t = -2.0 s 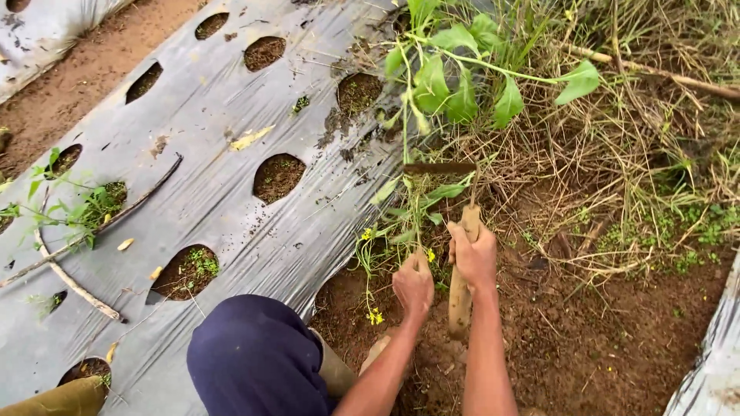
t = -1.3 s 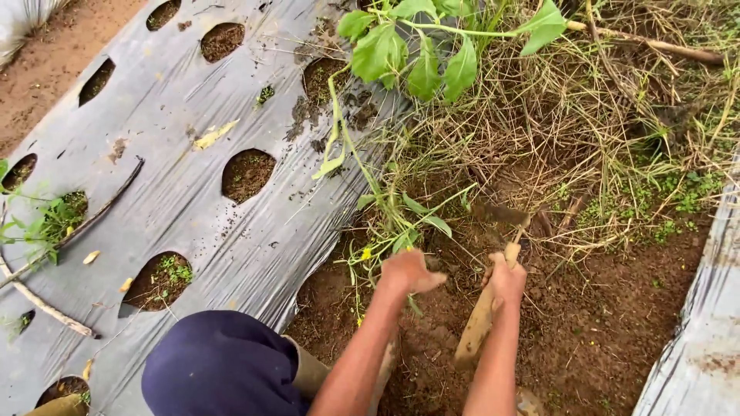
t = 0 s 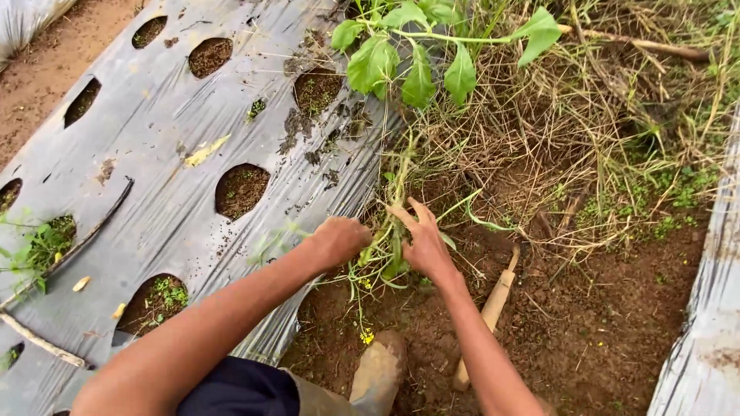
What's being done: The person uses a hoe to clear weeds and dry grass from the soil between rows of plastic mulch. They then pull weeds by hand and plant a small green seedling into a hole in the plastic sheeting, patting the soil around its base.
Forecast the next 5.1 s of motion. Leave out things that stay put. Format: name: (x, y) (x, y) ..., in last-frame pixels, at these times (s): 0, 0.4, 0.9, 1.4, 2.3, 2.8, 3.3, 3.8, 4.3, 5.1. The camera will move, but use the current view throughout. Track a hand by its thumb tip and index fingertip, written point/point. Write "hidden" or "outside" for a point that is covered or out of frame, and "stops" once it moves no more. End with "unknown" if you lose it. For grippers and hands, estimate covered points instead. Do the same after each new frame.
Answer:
yellow-flowered weed stalks: (387, 237) (386, 240) (410, 229) (421, 226) (390, 245) (381, 241) (404, 239) (401, 245) (390, 235) (374, 206)
left hand: (353, 240)/(352, 247) (387, 222)/(401, 226) (427, 204)/(434, 197) (418, 228)/(405, 227) (414, 216)/(409, 213) (393, 216)/(383, 209) (437, 222)/(405, 195) (404, 225)/(401, 216) (411, 257)/(428, 241) (378, 248)/(380, 225)
right hand: (409, 244)/(387, 209) (394, 229)/(389, 217) (412, 221)/(410, 212) (492, 213)/(483, 208) (398, 240)/(402, 219) (398, 241)/(398, 227) (477, 244)/(474, 234) (424, 260)/(420, 273) (414, 251)/(405, 237) (441, 251)/(433, 242)

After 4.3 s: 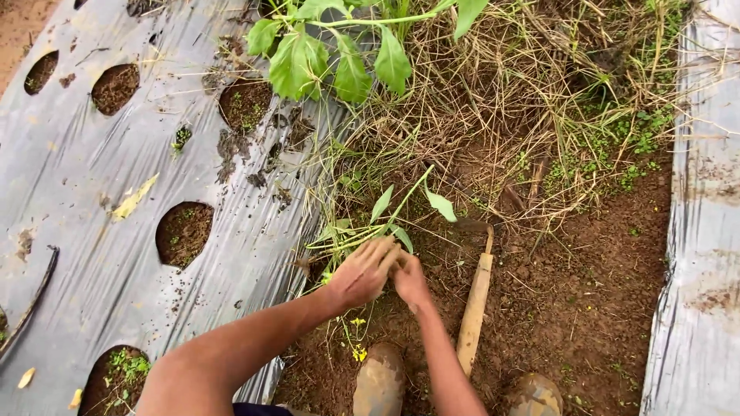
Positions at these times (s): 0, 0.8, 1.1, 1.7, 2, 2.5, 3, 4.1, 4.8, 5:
wooden-handled hand hoe: (480, 283) (480, 283) (480, 283) (480, 280) (478, 281) (489, 294) (542, 301) (582, 326) (591, 338) (585, 352)
yellow-flowered weed stalks: (361, 245) (338, 218) (344, 218) (351, 226) (344, 221) (353, 211) (353, 211) hidden hidden hidden
left hand: (386, 268)/(401, 246) (350, 265)/(347, 238) (362, 266)/(358, 241) (385, 293)/(392, 267) (359, 281)/(366, 258) (455, 272)/(452, 260) (584, 279)/(580, 273) (660, 269)/(648, 270) (622, 278)/(614, 281) (630, 280)/(625, 289)
right hand: (388, 259)/(376, 246) (417, 252)/(408, 244) (425, 251)/(415, 244) (498, 264)/(504, 260) (478, 271)/(490, 273) (488, 286)/(502, 289) (564, 291)/(577, 302) (597, 317)/(605, 314) (658, 334)/(610, 323) (628, 354)/(611, 343)

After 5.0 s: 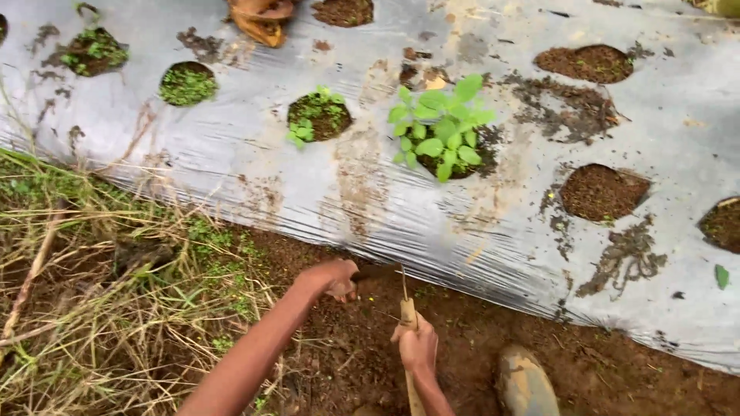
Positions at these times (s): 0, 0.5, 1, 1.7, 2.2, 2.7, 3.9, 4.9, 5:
wooden-handled hand hoe: (410, 324) (474, 301) (517, 289) (504, 286) stops
left hand: (345, 291)/(354, 291) (411, 235)/(414, 241) (452, 212)/(453, 217) (458, 189)/(440, 182) (443, 170)/(434, 153) (433, 182)/(428, 163) (433, 178)/(438, 161) stops
right hand: (405, 322)/(396, 338) (464, 301)/(468, 301) (530, 268)/(541, 268) (489, 157)/(491, 153) (467, 182)/(469, 158) (471, 163)/(472, 148) (462, 159)/(465, 165) (450, 171)/(450, 166) (452, 169)/(449, 171)

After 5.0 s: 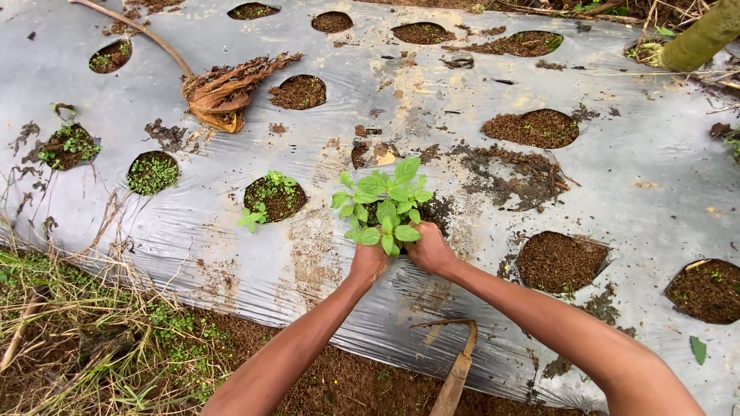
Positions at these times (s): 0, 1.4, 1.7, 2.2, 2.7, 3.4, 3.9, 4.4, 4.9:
bunch of leafy green seedlings: (383, 205) (385, 200) (384, 196) (393, 194) (396, 195) (388, 186) (383, 198) (382, 203) (379, 207)
left hand: (388, 248)/(391, 236) (392, 245)/(390, 241) (411, 220)/(403, 211) (400, 234)/(395, 230) (395, 244)/(405, 231) (379, 228)/(380, 210) (388, 224)/(385, 211) (375, 236)/(385, 215) (379, 236)/(387, 225)
right hand: (405, 244)/(403, 245) (420, 242)/(408, 233) (419, 222)/(410, 209) (419, 218)/(415, 208) (424, 227)/(431, 224) (402, 205)/(407, 192) (410, 227)/(405, 222) (396, 236)/(397, 233) (393, 228)/(388, 220)

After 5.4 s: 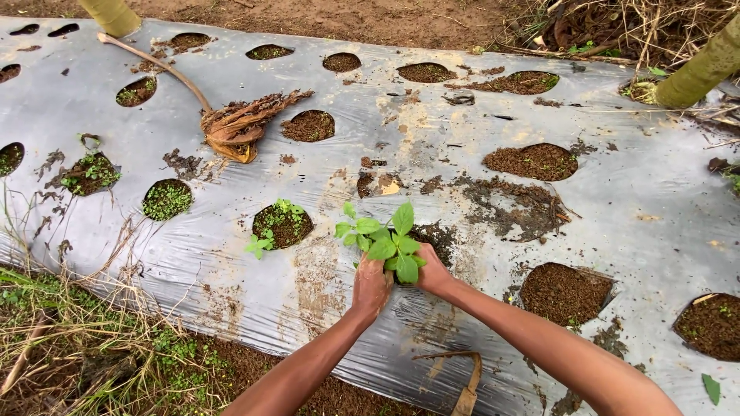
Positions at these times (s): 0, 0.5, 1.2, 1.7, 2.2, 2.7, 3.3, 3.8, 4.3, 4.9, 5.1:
bunch of leafy green seedlings: (385, 240) (390, 240) (422, 216) (438, 197) (418, 176) (429, 226) (429, 242) (404, 225) (405, 217) (414, 225) (405, 224)
left hand: (387, 268)/(390, 253) (394, 280)/(396, 251) (402, 257)/(398, 238) (395, 252)/(391, 245) (404, 255)/(391, 239) (391, 263)/(385, 244) (405, 247)/(405, 230) (401, 246)/(402, 244) (396, 244)/(395, 235) (371, 261)/(372, 242) (366, 259)/(372, 244)
right hand: (394, 270)/(399, 272) (402, 265)/(402, 274) (415, 234)/(408, 231) (411, 217)/(410, 209) (406, 200)/(400, 194) (425, 250)/(424, 247) (432, 268)/(435, 262) (414, 260)/(413, 260) (406, 234)/(412, 240) (412, 258)/(425, 249) (408, 255)/(419, 253)

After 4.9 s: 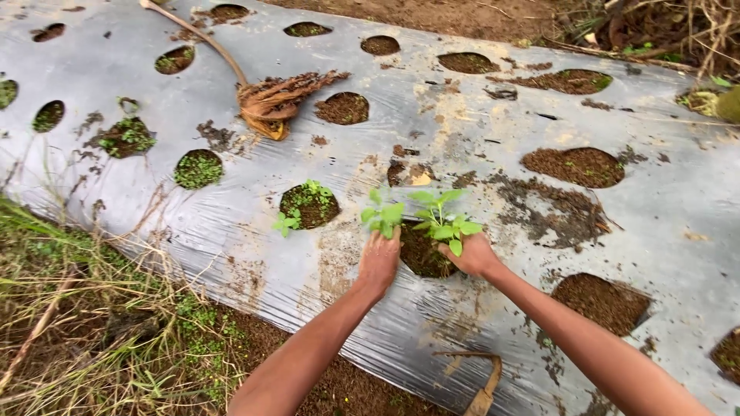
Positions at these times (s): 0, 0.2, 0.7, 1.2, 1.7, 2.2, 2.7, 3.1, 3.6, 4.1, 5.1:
bunch of leafy green seedlings: (442, 220) (432, 218) (402, 217) (410, 214) (443, 206) (454, 208) (411, 216) (415, 218) (432, 201) (461, 201) (483, 215)
left hand: (395, 251)/(398, 233) (390, 249)/(397, 234) (398, 245)/(391, 244) (408, 244)/(410, 237) (392, 233)/(387, 225) (400, 237)/(399, 233) (391, 246)/(395, 233) (396, 247)/(399, 240) (404, 229)/(407, 221) (411, 258)/(406, 237) (428, 272)/(427, 268)
right hand: (437, 253)/(450, 246) (432, 249)/(444, 249) (397, 248)/(406, 247) (420, 253)/(422, 240) (422, 223)/(449, 210) (437, 230)/(454, 212) (409, 243)/(418, 247) (408, 239)/(410, 238) (419, 230)/(417, 211) (437, 223)/(442, 211) (466, 241)/(471, 224)

